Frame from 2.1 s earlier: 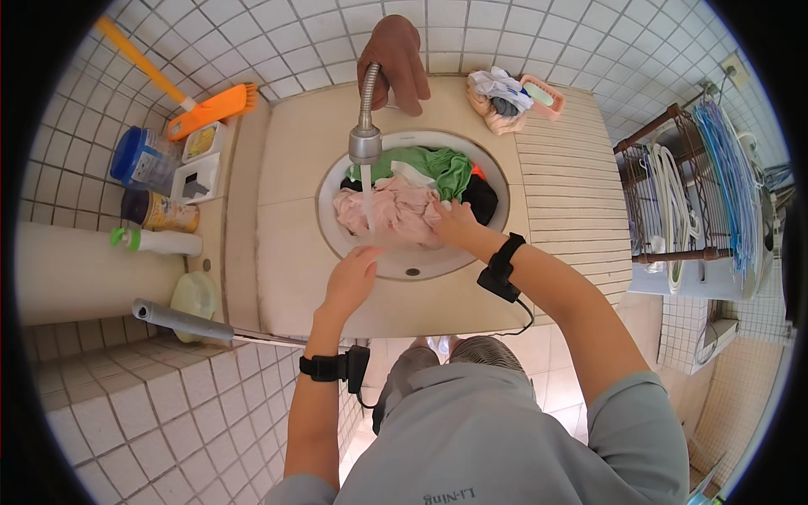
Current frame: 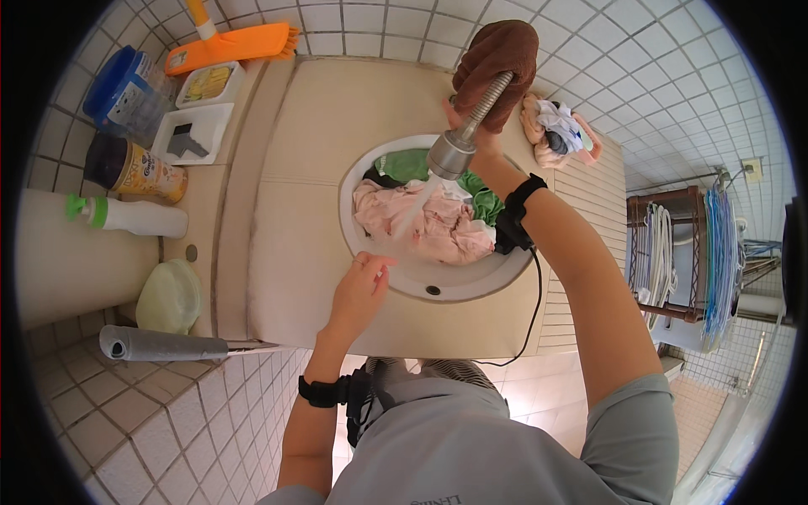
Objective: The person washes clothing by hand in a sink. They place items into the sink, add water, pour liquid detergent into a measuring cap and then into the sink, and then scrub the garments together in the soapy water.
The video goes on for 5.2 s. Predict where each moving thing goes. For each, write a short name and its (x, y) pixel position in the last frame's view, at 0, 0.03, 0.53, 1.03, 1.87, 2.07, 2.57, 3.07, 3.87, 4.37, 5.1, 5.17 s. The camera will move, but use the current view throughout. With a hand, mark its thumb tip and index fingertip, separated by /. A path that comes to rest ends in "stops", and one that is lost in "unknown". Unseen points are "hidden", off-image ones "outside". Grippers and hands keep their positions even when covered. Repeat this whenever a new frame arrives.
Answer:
white detergent bottle with blue neck: hidden hidden hidden hidden (489, 284) (489, 284) (495, 281) (513, 354) (554, 441) (562, 432) (446, 406) (437, 408)
clear plastic measuring cap: hidden hidden hidden hidden (503, 280) (503, 280) (516, 262) (550, 334) (594, 461) (623, 463) (569, 462) (562, 469)
left hand: (384, 270)/(391, 261) (385, 269)/(392, 260) (379, 275)/(389, 266) (491, 345)/(488, 342) (500, 321)/(488, 311) (495, 316)/(479, 305) (493, 296)/(489, 287) (510, 361)/(508, 354) (547, 448)/(551, 440) (544, 448)/(547, 433) (417, 437)/(414, 420) (411, 439)/(406, 422)
right hand: (450, 117)/(452, 98) (457, 115)/(457, 96) (467, 139)/(461, 115) (548, 348)/(554, 348) (516, 438)/(525, 431) (503, 443)/(510, 438) (505, 444)/(510, 439) (543, 436)/(547, 432) (587, 449)/(579, 454) (622, 437)/(620, 437) (553, 449)/(571, 396) (543, 453)/(555, 404)

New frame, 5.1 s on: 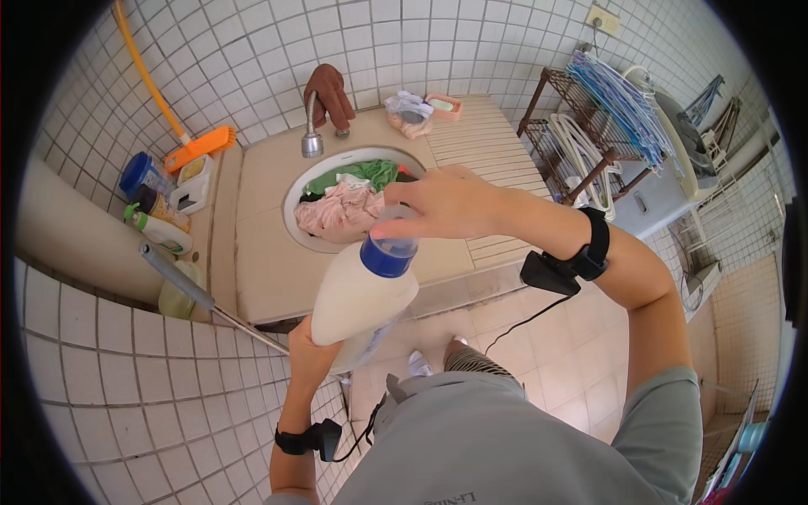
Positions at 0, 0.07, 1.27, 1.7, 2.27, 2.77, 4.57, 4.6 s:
white detergent bottle with blue neck: (362, 298) (355, 301) (283, 294) (281, 290) (278, 284) (277, 286) (307, 296) (309, 299)
clear plastic measuring cap: (396, 227) (383, 230) (488, 157) (486, 156) (483, 152) (484, 153) (342, 192) (346, 197)
left hand: (341, 327)/(334, 311) (336, 330)/(329, 315) (265, 309)/(262, 300) (259, 297)/(256, 289) (257, 289)/(255, 281) (257, 288)/(252, 277) (288, 320)/(284, 306) (290, 323)/(286, 308)
right hand: (389, 234)/(396, 200) (379, 239)/(380, 207) (496, 186)/(486, 162) (492, 187)/(484, 165) (492, 184)/(483, 162) (492, 185)/(483, 163) (354, 204)/(328, 183) (358, 213)/(330, 191)

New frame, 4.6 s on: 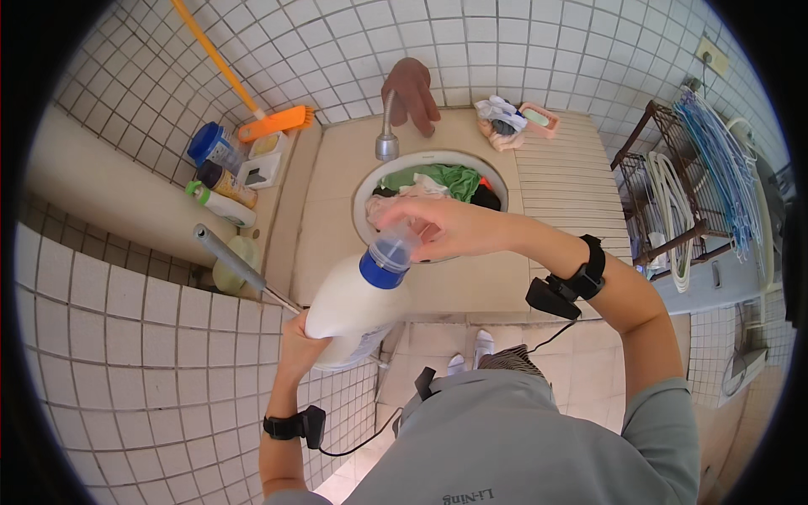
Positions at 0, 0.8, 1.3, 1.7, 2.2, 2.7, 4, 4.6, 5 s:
white detergent bottle with blue neck: (356, 307) (492, 385) (595, 438) (616, 444) (626, 435) (619, 410) hidden hidden (549, 316)
clear plastic measuring cap: (398, 242) (584, 406) (671, 461) (678, 463) (675, 440) (656, 407) hidden hidden hidden
left hand: (332, 327)/(331, 311) (457, 400)/(464, 379) (567, 451)/(578, 432) (594, 456)/(603, 438) (604, 444)/(611, 427) (596, 419)/(597, 407) (523, 347)/(517, 341) (514, 363)/(512, 360) (482, 397)/(479, 394)
right hand: (414, 251)/(389, 219) (604, 411)/(580, 421) (682, 454)/(670, 472) (680, 465)/(687, 455) (666, 453)/(679, 428) (656, 409)/(659, 396) (568, 315)/(574, 308) (572, 315)/(577, 306) (582, 402)/(582, 387)

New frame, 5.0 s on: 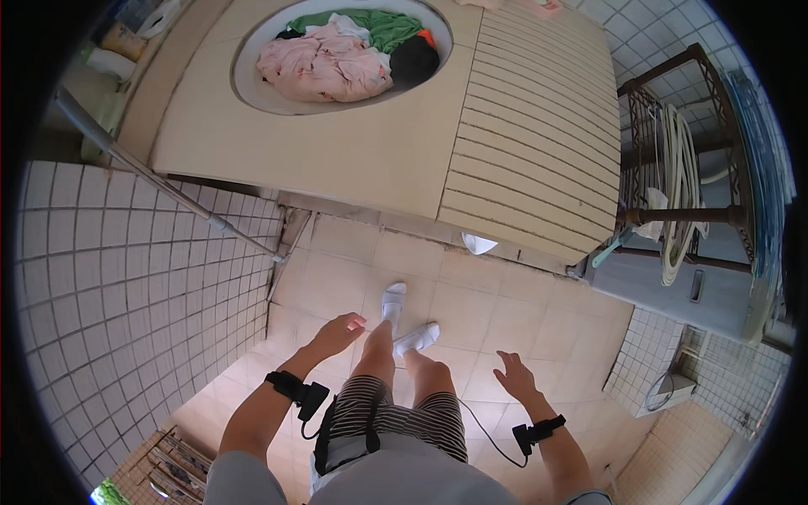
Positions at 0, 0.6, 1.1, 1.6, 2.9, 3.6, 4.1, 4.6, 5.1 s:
bundle of pink, green, orange and black clothes: (346, 56) (346, 56) (350, 58) (361, 61) (339, 47) (362, 66) (344, 52) stops
left hand: (363, 327)/(362, 321) (282, 174)/(291, 172) (318, 89)/(333, 41) (323, 91)/(344, 49) (316, 64)/(320, 43) (333, 98)/(335, 70) (320, 82)/(322, 62) (332, 21)/(334, 14) (307, 90)/(312, 60)
right hand: (494, 367)/(499, 348) (336, 188)/(336, 164) (362, 101)/(364, 52) (357, 96)/(358, 56) (321, 108)/(319, 77) (352, 108)/(356, 73) (345, 57)/(359, 34) (349, 69)/(343, 47) (329, 113)/(334, 82)

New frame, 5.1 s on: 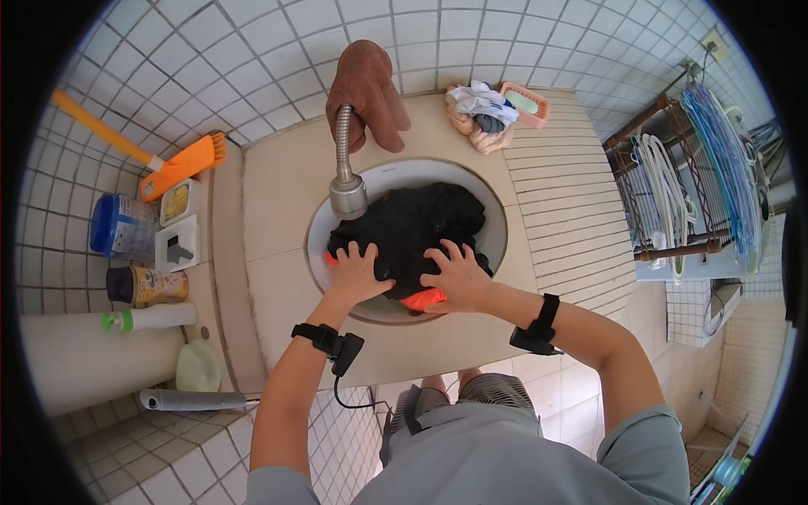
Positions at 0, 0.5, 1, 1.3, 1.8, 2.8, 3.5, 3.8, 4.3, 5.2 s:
bundle of pink, green, orange and black clothes: (407, 245) (400, 229) (404, 227) (405, 232) (402, 245) (403, 241) (401, 233) (399, 240) (408, 249) (401, 242)
left hand: (388, 279)/(371, 246) (392, 273)/(381, 241) (394, 254)/(384, 228) (389, 261)/(378, 233) (384, 226)/(372, 208) (393, 283)/(380, 254) (383, 274)/(374, 249) (370, 255)/(357, 228) (376, 263)/(379, 229) (385, 281)/(393, 256)
right hand: (433, 304)/(421, 276) (413, 270)/(410, 238) (412, 253)/(413, 230) (414, 206)/(423, 172) (413, 270)/(395, 254) (420, 269)/(403, 238) (406, 210)/(409, 184) (399, 215)/(394, 198) (427, 272)/(412, 267) (423, 268)/(411, 232)

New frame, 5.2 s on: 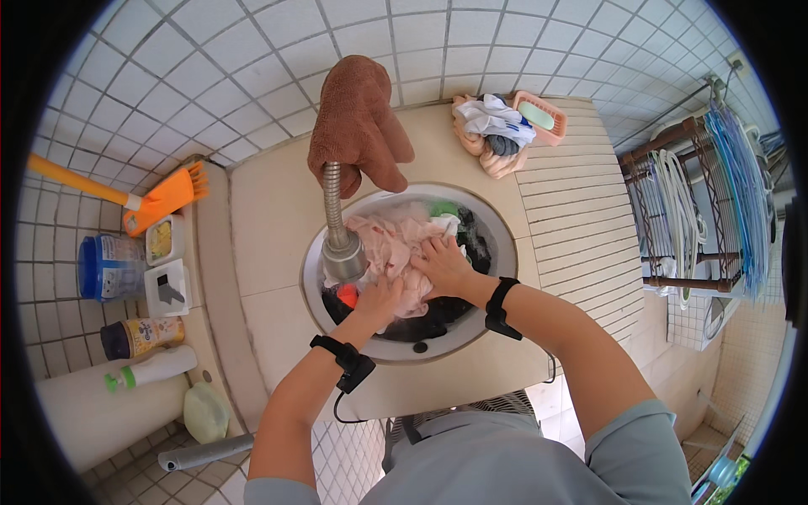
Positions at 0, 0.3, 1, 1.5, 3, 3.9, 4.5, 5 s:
bundle of pink, green, orange and black clothes: (404, 266) (402, 265) (403, 271) (412, 285) (402, 261) (408, 290) (402, 256) (401, 257)
left hand: (388, 306)/(395, 280) (395, 288)/(392, 262) (370, 256)/(359, 224) (370, 291)/(366, 271) (392, 268)/(373, 229) (383, 331)/(384, 315) (385, 304)/(389, 294) (392, 296)/(380, 269)
right hand: (427, 294)/(415, 257) (414, 279)/(406, 247) (410, 244)/(404, 218) (437, 326)/(418, 309) (410, 240)/(413, 202) (462, 329)/(457, 314) (443, 283)/(446, 277) (430, 259)/(436, 227)

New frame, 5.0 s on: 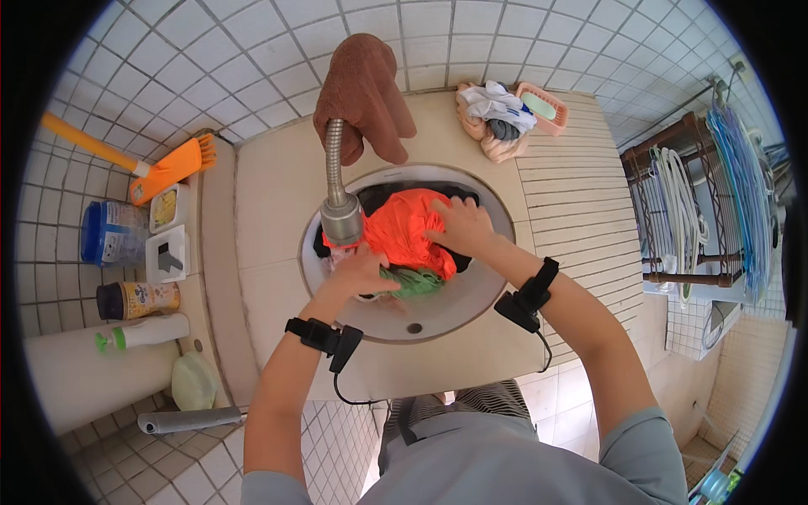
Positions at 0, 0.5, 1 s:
left hand: (388, 277)/(377, 250) (372, 253)/(371, 218) (371, 309)/(382, 287)
right hand: (428, 240)/(435, 209) (416, 254)/(413, 229) (447, 305)/(435, 289)

